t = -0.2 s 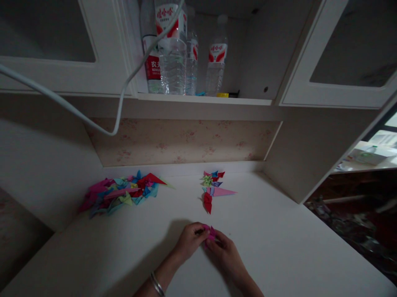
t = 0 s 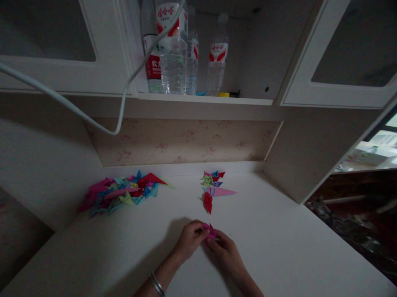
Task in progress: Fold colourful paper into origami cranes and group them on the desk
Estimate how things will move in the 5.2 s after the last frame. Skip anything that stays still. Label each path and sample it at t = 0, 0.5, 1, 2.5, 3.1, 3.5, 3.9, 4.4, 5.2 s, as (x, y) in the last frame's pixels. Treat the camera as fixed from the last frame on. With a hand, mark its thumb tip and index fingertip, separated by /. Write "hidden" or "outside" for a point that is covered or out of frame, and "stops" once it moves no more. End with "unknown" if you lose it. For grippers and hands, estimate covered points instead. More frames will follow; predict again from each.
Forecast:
magenta origami crane: (210, 232) (211, 229) (209, 213) (211, 218) stops
left hand: (209, 230)/(212, 231) (210, 224)/(212, 227) (207, 211)/(209, 214) (207, 216)/(210, 216) (196, 225)/(198, 225) (176, 234)/(178, 235) (175, 239)/(177, 241) (177, 249)/(182, 255) (177, 250)/(182, 257)
right hand: (210, 238)/(205, 232) (216, 235)/(213, 226) (217, 238)/(214, 243) (217, 239)/(214, 244) (217, 241)/(214, 246) (213, 245)/(211, 248) stops

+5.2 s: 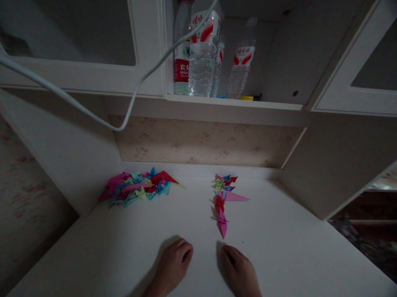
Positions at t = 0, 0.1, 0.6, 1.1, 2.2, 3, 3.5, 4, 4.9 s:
red folded paper triangle: (165, 177) (165, 177) (165, 177) (165, 177) (165, 177) (165, 177) (164, 177) (163, 177) (181, 213)
left hand: (189, 250)/(193, 257) (189, 251)/(193, 258) (189, 250)/(194, 257) (190, 250)/(194, 257) (188, 250)/(193, 256) (186, 248)/(191, 250) (185, 245)/(190, 248) (185, 246)/(190, 248) (182, 233)/(184, 239)
right hand: (223, 250)/(220, 251) (223, 250)/(221, 252) (222, 250)/(220, 251) (223, 250)/(220, 251) (215, 250)/(212, 256) unknown

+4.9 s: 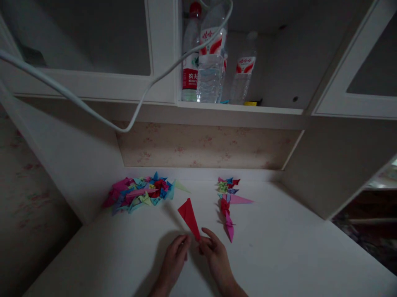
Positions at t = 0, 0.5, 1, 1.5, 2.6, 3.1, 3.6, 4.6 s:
red folded paper triangle: (189, 217) (194, 239) (196, 237) (197, 237) (192, 239) stops
left hand: (191, 237)/(193, 245) (197, 246)/(195, 260) (200, 248)/(196, 263) (199, 249)/(195, 263) (199, 252)/(199, 260) (196, 246)/(193, 262) stops
right hand: (200, 239)/(199, 229) (200, 257)/(194, 249) (202, 254)/(194, 250) (202, 255)/(195, 250) (202, 258)/(195, 248) (203, 257)/(197, 247) (204, 255)/(199, 246) (205, 253)/(198, 248)

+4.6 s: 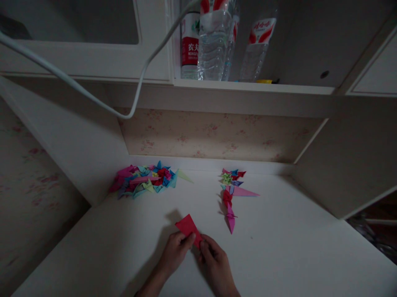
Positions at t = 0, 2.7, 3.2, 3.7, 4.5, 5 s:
red folded paper triangle: (189, 229) hidden (247, 193) stops

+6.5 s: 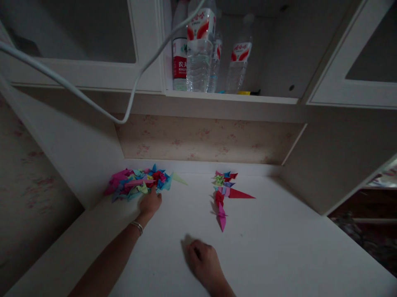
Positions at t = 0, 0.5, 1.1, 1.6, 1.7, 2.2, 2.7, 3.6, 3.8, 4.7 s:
light blue origami crane: hidden hidden (194, 242) (193, 247) (193, 246) (197, 238) (196, 236) stops
left hand: (159, 194)/(156, 188) (160, 193)/(157, 195) (189, 247)/(192, 247) (191, 257)/(193, 254) (192, 253)/(193, 250) (194, 240)/(191, 245) (191, 236)/(189, 242) (189, 232)/(188, 237) stops
right hand: (189, 244)/(189, 256) (190, 243)/(189, 254) (204, 231)/(200, 226) (198, 237)/(196, 233) (198, 238)/(198, 234) (205, 233)/(205, 230) (204, 234)/(204, 232) stops

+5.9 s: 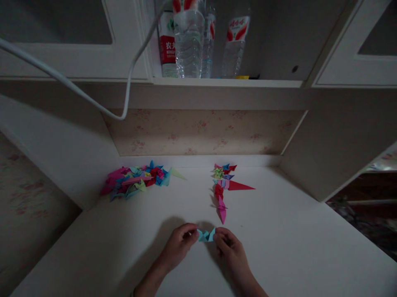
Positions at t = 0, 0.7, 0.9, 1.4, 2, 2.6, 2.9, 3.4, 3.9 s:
light blue origami crane: (207, 236) (218, 226) (223, 202) (234, 173) (239, 171) (237, 172) (234, 173) (231, 172) (231, 172)
left hand: (200, 233)/(201, 233) (210, 220)/(209, 231) (215, 198)/(218, 205) (230, 171)/(232, 173) (237, 170)/(237, 171) (235, 170)/(233, 170) (236, 169)/(233, 169) (207, 188)/(205, 192) (184, 222)/(184, 229)
right hand: (215, 234)/(214, 232) (230, 235)/(228, 234) (236, 238)/(232, 234) (232, 236)/(228, 236) (232, 237)/(229, 238) (233, 238)/(229, 238) (233, 239)/(229, 239) (231, 237)/(227, 239) (227, 238)/(226, 239)

